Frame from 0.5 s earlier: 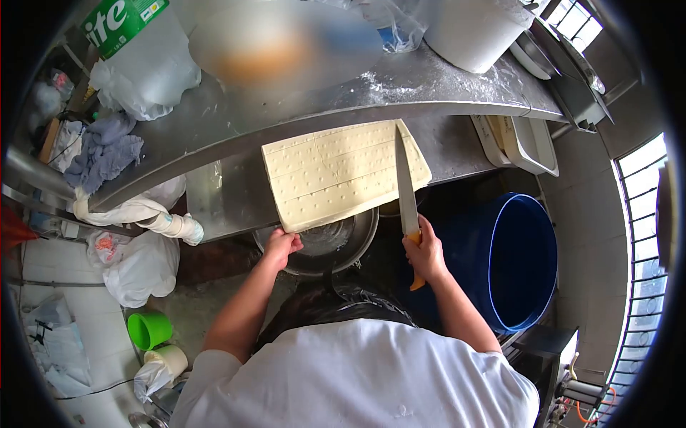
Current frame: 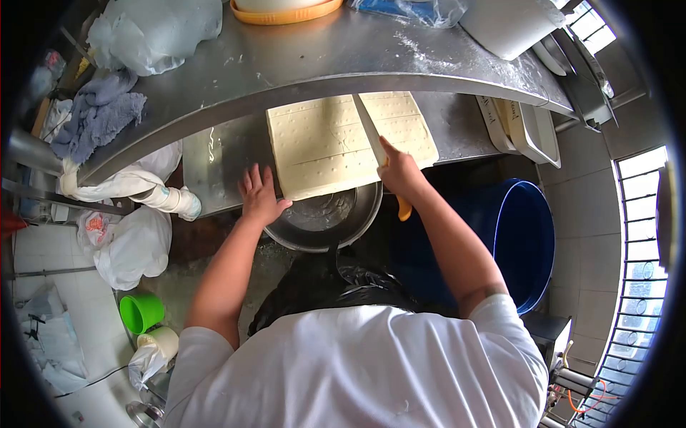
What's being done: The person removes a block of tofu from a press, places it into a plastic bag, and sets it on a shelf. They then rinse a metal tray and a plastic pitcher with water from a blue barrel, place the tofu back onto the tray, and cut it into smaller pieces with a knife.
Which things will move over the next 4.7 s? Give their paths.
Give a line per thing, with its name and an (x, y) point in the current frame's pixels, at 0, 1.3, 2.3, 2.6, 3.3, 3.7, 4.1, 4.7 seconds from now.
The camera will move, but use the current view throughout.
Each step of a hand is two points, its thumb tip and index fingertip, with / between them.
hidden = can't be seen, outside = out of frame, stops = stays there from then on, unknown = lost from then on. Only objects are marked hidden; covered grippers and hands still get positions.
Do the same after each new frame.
large knife with orange handle: (378, 152) (382, 203) (330, 128) (332, 145) (372, 260) (309, 155) (296, 134) (361, 270)
right hand: (385, 165)/(385, 134) (391, 221)/(388, 190) (329, 132)/(327, 107) (337, 154)/(331, 126) (386, 303)/(386, 269) (311, 165)/(311, 133) (294, 136)/(295, 119) (378, 308)/(376, 275)

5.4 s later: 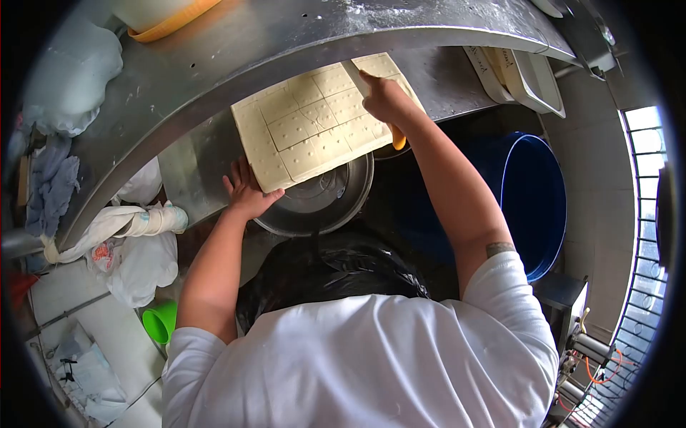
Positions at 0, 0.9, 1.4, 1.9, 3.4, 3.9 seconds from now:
large knife with orange handle: (369, 94) (394, 152) (440, 200) (393, 77) hidden hidden
right hand: (373, 96)/(361, 67) (403, 159)/(390, 128) (459, 234)/(452, 198) (396, 79)/(381, 55) (436, 356)/(443, 356) (464, 230)/(478, 225)

